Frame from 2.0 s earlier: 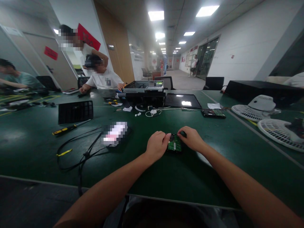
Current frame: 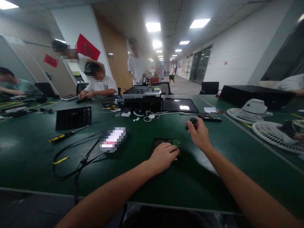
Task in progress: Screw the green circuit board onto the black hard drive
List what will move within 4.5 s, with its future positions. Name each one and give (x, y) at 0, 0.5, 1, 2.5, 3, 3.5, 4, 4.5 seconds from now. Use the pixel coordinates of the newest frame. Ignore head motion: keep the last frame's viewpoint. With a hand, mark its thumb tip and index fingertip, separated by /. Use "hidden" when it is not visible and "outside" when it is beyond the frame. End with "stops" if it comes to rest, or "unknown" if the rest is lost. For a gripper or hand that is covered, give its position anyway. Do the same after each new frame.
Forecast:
green-handled screwdriver: (191, 122) (189, 124) (187, 125) stops

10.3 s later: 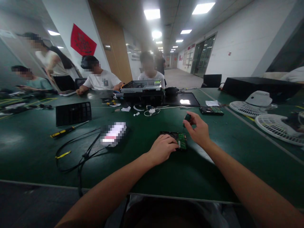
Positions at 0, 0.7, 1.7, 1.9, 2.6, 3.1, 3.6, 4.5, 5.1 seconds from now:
left hand: (175, 148)/(179, 147) (173, 145)/(177, 144) (180, 155)/(182, 150) (179, 153)/(180, 150) (178, 154)/(181, 150) (177, 150)/(180, 146) (176, 147)/(175, 146) (177, 149)/(180, 146) (177, 150)/(180, 146)

